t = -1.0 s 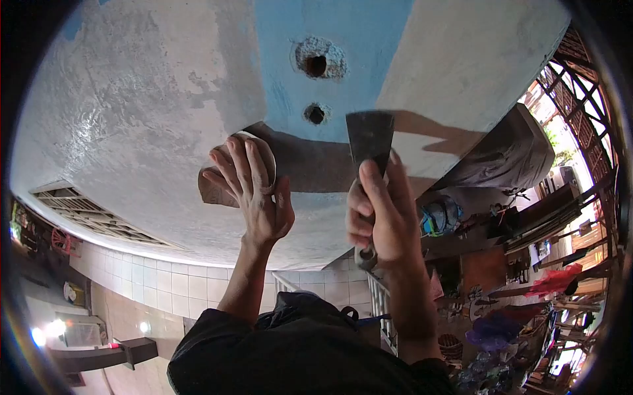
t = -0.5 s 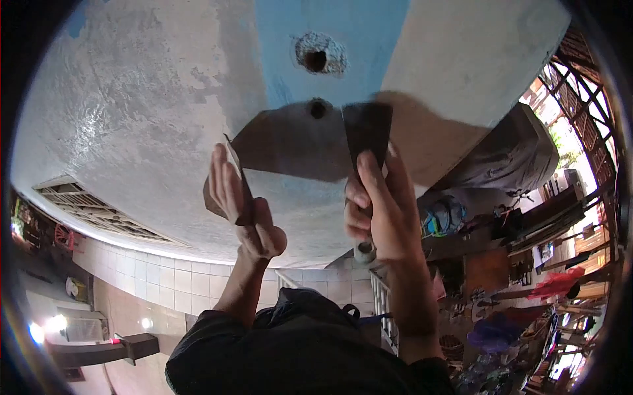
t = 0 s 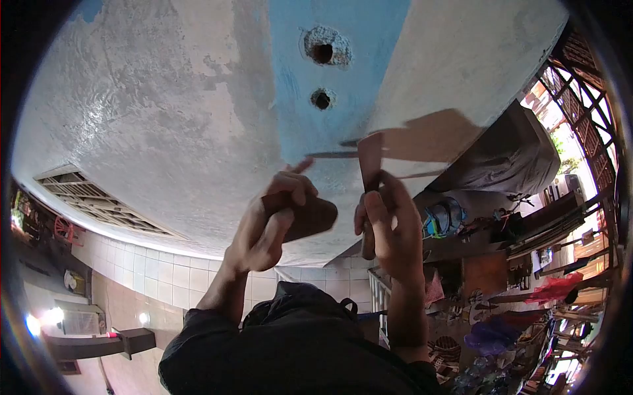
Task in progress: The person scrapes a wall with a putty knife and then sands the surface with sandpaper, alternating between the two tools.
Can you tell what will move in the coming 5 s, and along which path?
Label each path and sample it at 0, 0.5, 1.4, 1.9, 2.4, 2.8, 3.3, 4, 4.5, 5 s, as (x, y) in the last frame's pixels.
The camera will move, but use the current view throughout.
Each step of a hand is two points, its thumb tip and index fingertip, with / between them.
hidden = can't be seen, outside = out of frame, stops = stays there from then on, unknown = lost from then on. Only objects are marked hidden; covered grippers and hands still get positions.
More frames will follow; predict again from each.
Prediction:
metal putty knife: (371, 188) (379, 171) (385, 159) (383, 160) (387, 153) (386, 169) (390, 162) (380, 178) (398, 162) (397, 164)
brown sandpaper sheet: (304, 216) (334, 233) (348, 214) (356, 215) (358, 218) (358, 225) (360, 222) (354, 228) (368, 223) (365, 222)
left hand: (284, 215)/(299, 201) (348, 162)/(348, 173) (376, 120)/(380, 152) (376, 116)/(381, 148) (375, 114)/(383, 150) (378, 121)/(385, 156) (379, 117)/(388, 154) (372, 132)/(379, 164) (389, 120)/(396, 151) (386, 115)/(392, 151)
right hand: (373, 197)/(368, 182) (383, 159)/(371, 164) (394, 181)/(396, 143) (395, 179)/(398, 138) (398, 177)/(400, 137) (398, 181)/(406, 146) (397, 182)/(400, 145) (403, 200)/(388, 154) (409, 184)/(409, 150) (408, 182)/(408, 147)

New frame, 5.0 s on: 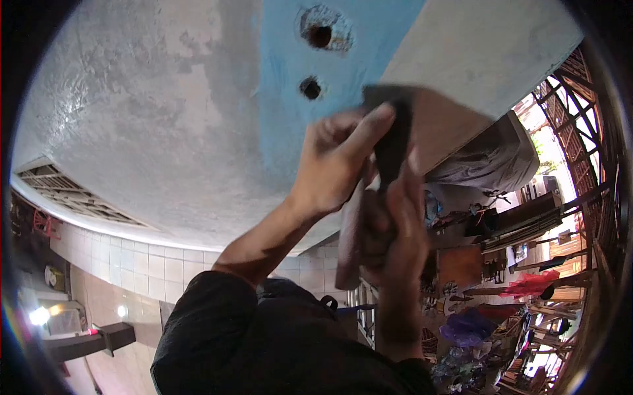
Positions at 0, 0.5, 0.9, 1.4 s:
metal putty knife: (389, 165) (367, 172) (365, 173) (368, 164)
brown sandpaper sheet: (351, 227) (336, 234) (334, 230) (335, 228)
left hand: (381, 110)/(385, 150) (358, 119)/(365, 153) (362, 109)/(366, 146) (359, 112)/(370, 139)
right hand: (399, 185)/(399, 145) (377, 194)/(385, 158) (375, 188)/(384, 148) (378, 191)/(384, 152)

